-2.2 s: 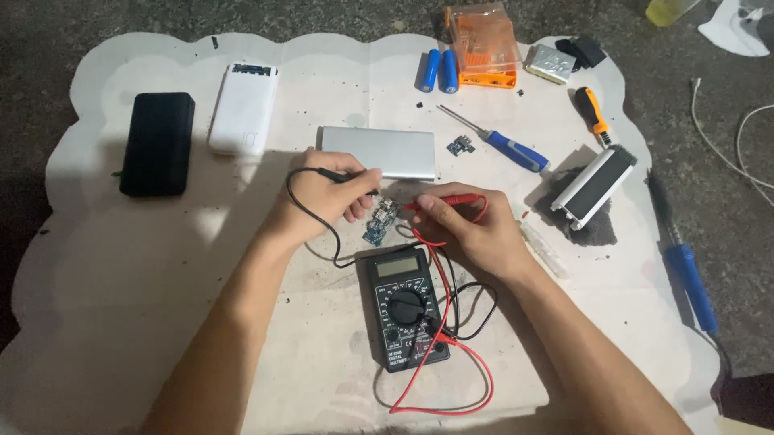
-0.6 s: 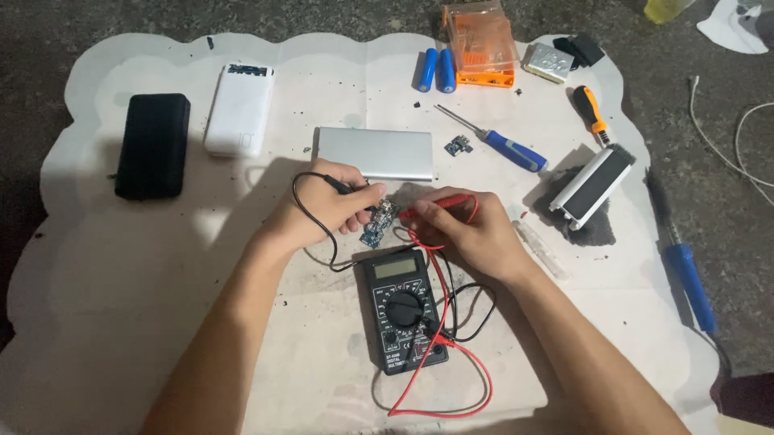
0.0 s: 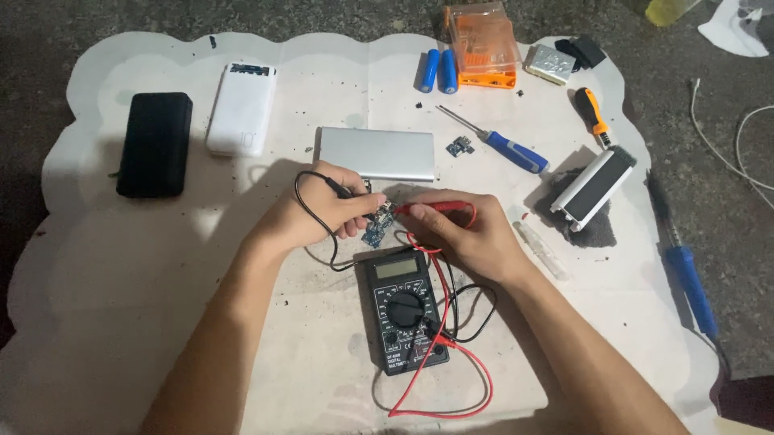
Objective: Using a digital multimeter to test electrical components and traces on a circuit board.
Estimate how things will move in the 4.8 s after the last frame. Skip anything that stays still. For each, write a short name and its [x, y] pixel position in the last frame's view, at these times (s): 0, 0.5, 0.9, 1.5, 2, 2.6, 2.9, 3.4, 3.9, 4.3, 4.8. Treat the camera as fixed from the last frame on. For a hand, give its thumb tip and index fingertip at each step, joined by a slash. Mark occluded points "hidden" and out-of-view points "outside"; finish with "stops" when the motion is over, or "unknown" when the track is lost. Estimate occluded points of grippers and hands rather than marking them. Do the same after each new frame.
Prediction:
red multimeter probe: [431, 208] [431, 210] [439, 198] [442, 195] [443, 202] [439, 203] [436, 207] [440, 202] [440, 203] stops
right hand: [408, 214]/[402, 204] [406, 215]/[400, 211] [416, 202]/[409, 191] [424, 194]/[418, 187] [425, 202]/[422, 202] [422, 204]/[416, 204] [412, 212]/[406, 210] [415, 203]/[411, 202] [419, 202]/[414, 202] [419, 201]/[413, 205] [415, 207]/[411, 208]

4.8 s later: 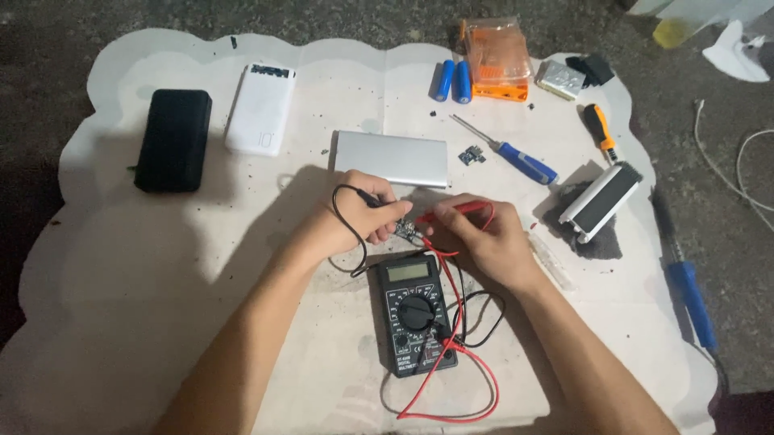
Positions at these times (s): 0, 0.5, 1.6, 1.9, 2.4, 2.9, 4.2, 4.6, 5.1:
black multimeter probe: [379, 204] [378, 205] [379, 204] [376, 206] [356, 189] [362, 195] stops
left hand: [405, 208]/[398, 222] [409, 209]/[397, 222] [406, 209]/[396, 222] [408, 210]/[396, 223] [390, 188]/[374, 208] [393, 196]/[378, 215] [394, 199]/[380, 216] stops

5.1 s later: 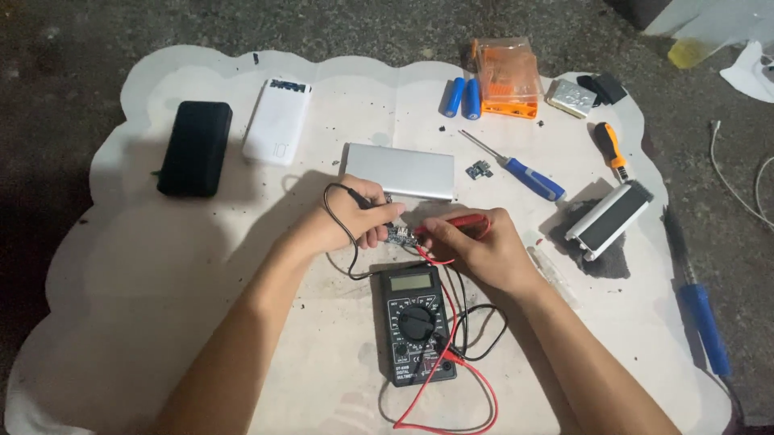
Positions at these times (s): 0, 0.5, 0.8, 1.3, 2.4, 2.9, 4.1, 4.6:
left hand: [402, 211]/[389, 227] [390, 214]/[382, 220] [377, 201]/[378, 214] [382, 193]/[370, 224] [385, 195]/[365, 229] [388, 206]/[370, 227] [385, 200]/[381, 222] [382, 203]/[380, 226]
right hand: [421, 227]/[419, 234] [428, 232]/[431, 224] [438, 221]/[431, 225] [429, 228]/[425, 226] [423, 230]/[424, 232] [434, 222]/[428, 222] stops

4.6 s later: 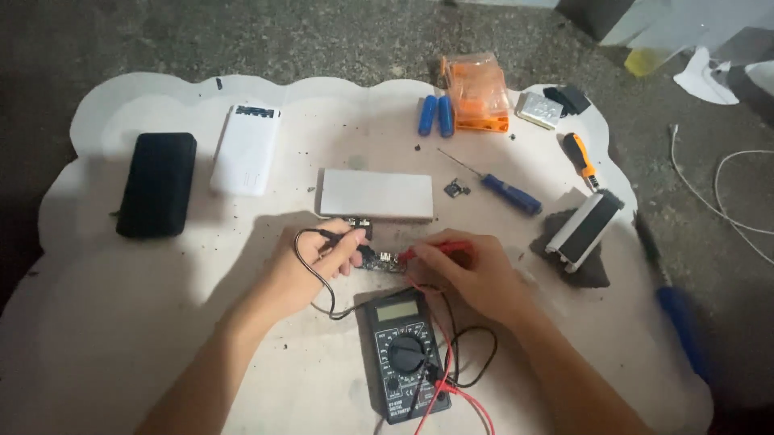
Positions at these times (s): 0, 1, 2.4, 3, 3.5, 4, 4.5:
right hand: [420, 251]/[413, 247] [425, 252]/[416, 245] [421, 257]/[410, 255] [429, 258]/[417, 251] [424, 260]/[413, 247] [428, 261]/[420, 249] [421, 267]/[413, 258]

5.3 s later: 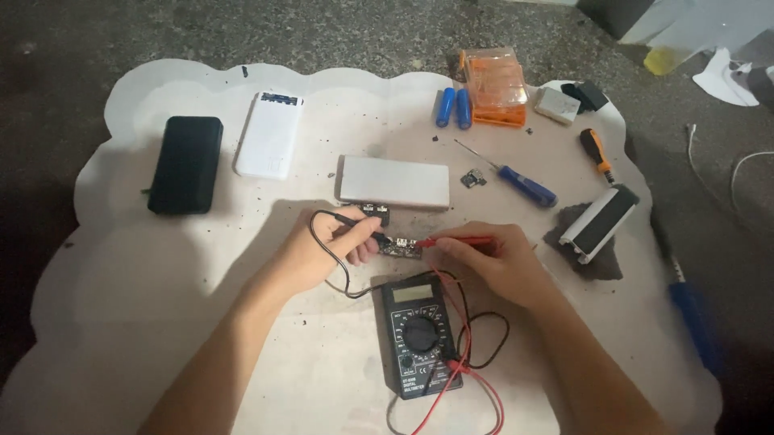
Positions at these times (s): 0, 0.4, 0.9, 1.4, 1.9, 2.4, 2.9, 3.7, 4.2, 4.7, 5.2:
right hand: [445, 242]/[432, 231] [445, 241]/[432, 233] [444, 242]/[431, 231] [441, 246]/[433, 238] [439, 246]/[427, 236] [443, 253]/[433, 238] [443, 250]/[431, 238] [437, 246]/[425, 239] [444, 242]/[429, 235] [441, 243]/[431, 237] [430, 251]/[421, 239]

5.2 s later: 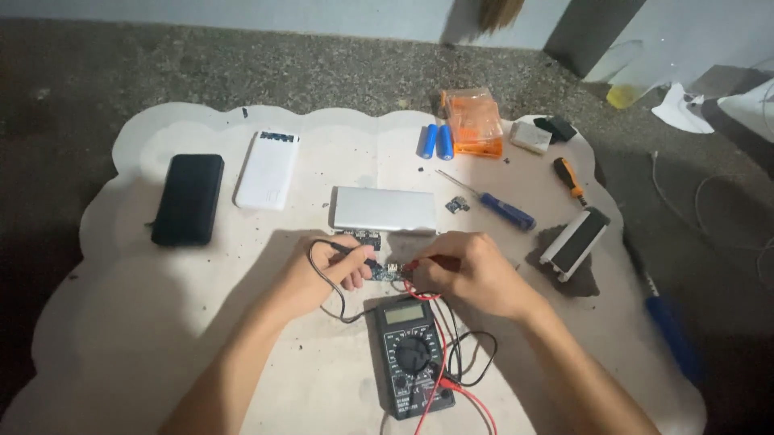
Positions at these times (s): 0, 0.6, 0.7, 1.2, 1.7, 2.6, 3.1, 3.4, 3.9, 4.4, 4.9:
red multimeter probe: [433, 262] [438, 261] [438, 262] [438, 261] [439, 262] [450, 262] [453, 261] [451, 261] [451, 261] [444, 251] [444, 256]
right hand: [418, 273]/[409, 263] [430, 268]/[420, 271] [429, 270]/[420, 272] [431, 266]/[423, 271] [433, 268]/[425, 268] [441, 269]/[432, 265] [439, 267]/[432, 263] [438, 269]/[430, 265] [435, 272]/[425, 266] [433, 255]/[422, 245] [435, 256]/[427, 253]

